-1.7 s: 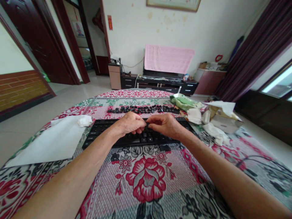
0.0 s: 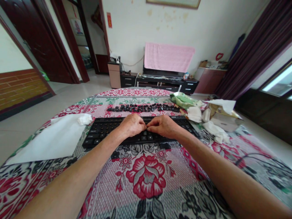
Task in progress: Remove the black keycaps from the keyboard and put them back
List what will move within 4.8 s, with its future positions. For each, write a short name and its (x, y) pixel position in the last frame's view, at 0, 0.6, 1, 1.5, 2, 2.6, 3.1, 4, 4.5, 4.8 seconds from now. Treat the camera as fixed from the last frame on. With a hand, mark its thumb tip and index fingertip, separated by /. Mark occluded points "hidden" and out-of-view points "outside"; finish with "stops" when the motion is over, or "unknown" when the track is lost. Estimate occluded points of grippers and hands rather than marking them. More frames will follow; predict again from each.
black keycap: (146, 127) (146, 127) (146, 127) (146, 127) (147, 127) (146, 127) (148, 125) (149, 119) (148, 118) (146, 121)
left hand: (146, 127)/(146, 129) (146, 126)/(145, 129) (146, 126)/(145, 129) (146, 127)/(146, 129) (146, 126)/(145, 128) (145, 127)/(145, 128) (146, 125)/(146, 128) (149, 118)/(147, 118) (147, 118)/(147, 118) (144, 121)/(144, 121)
right hand: (151, 129)/(147, 129) (151, 129)/(147, 128) (151, 129)/(147, 129) (151, 129)/(147, 128) (151, 129)/(147, 128) (151, 129)/(147, 129) (153, 127)/(149, 128) (153, 122)/(148, 119) (150, 121)/(148, 118) (151, 123)/(146, 123)

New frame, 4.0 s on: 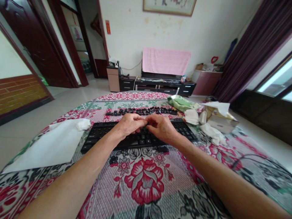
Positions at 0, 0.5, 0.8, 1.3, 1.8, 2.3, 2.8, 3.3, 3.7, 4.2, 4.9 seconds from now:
black keycap: (147, 123) (145, 122) (144, 125) (145, 131) (144, 132) (144, 129) hidden hidden hidden hidden hidden
left hand: (147, 122)/(145, 122) (144, 122)/(144, 122) (142, 124)/(142, 125) (143, 130)/(143, 131) (143, 131)/(143, 132) (142, 128)/(142, 130) (120, 116)/(122, 118) (113, 119)/(115, 119) (112, 120)/(114, 120) (126, 125)/(127, 123) (127, 126)/(129, 126)
right hand: (151, 126)/(146, 123) (147, 125)/(146, 122) (149, 127)/(144, 126) (149, 132)/(144, 133) (149, 132)/(144, 133) (148, 130)/(144, 133) (149, 125)/(145, 126) (143, 120)/(139, 119) (141, 126)/(137, 124) (140, 127)/(137, 125) (134, 128)/(132, 126)

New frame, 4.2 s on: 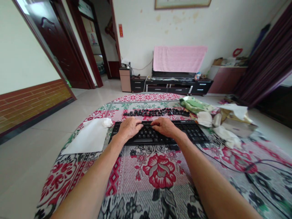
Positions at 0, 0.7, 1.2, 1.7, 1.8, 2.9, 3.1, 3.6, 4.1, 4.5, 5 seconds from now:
wire keycap puller with black handle: (173, 147) (173, 147) (173, 147) (173, 147) (173, 147) (171, 152) (159, 132) (155, 117) (157, 116) (159, 117) (157, 118)
left hand: (142, 125)/(142, 123) (143, 126)/(144, 126) (143, 126)/(145, 125) (143, 125)/(145, 124) (143, 125)/(145, 124) (140, 121)/(143, 121) (142, 122)/(144, 121) (144, 127)/(144, 124) (143, 126)/(144, 124) (146, 127)/(146, 123) (148, 128)/(147, 125)
right hand: (154, 127)/(151, 125) (149, 128)/(147, 126) (163, 120)/(159, 121) (178, 127)/(175, 128) (178, 130)/(175, 131) (174, 155)/(171, 153) (163, 134)/(157, 133) (158, 114)/(156, 110) (160, 114)/(157, 110) (163, 114)/(160, 110) (160, 116)/(157, 113)

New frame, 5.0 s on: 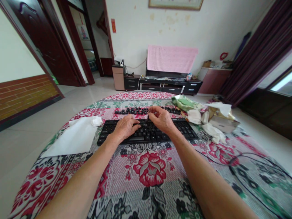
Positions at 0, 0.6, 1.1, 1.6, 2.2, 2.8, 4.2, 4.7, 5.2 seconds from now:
wire keycap puller with black handle: (149, 116) (146, 116) (145, 117) (145, 118) (143, 117) (143, 118) (142, 117) (145, 116) (146, 116)
right hand: (151, 114)/(149, 110) (149, 115)/(146, 111) (147, 119)/(144, 114) (147, 119)/(144, 115) (146, 119)/(142, 116) (146, 118)/(142, 115) (144, 119)/(141, 117) (147, 117)/(145, 114) (148, 116)/(146, 113)

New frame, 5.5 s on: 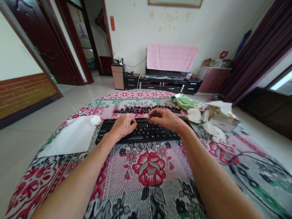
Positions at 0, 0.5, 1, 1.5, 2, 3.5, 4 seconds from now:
wire keycap puller with black handle: (151, 116) (149, 119) (148, 119) (146, 121) (146, 118) (149, 119) (155, 116)
left hand: (136, 124)/(135, 125) (137, 124)/(138, 122) (136, 124)/(138, 124) (142, 129)/(140, 125) (145, 138)/(141, 127) stops
right hand: (153, 119)/(149, 116) (152, 122)/(146, 122) (149, 123)/(143, 124) (145, 120)/(142, 124) (145, 119)/(144, 124) (144, 123)/(145, 124) (151, 117)/(148, 122)

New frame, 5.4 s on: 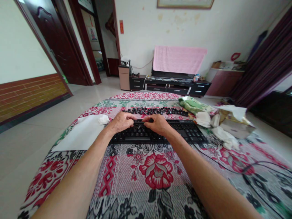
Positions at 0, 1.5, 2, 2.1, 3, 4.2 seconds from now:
wire keycap puller with black handle: (148, 117) (161, 114) (166, 118) (169, 120) hidden hidden
black keycap: hidden (151, 122) (147, 124) (147, 124) (151, 124) (151, 130)
left hand: (132, 122)/(137, 118) (149, 125)/(150, 124) (147, 125)/(149, 125) (147, 125)/(149, 126) (149, 127)/(150, 129) (148, 130)/(152, 133)
right hand: (147, 124)/(144, 122) (155, 123)/(153, 124) (163, 121)/(163, 121) (167, 122)/(166, 121) (157, 127)/(150, 127) (155, 131)/(152, 131)

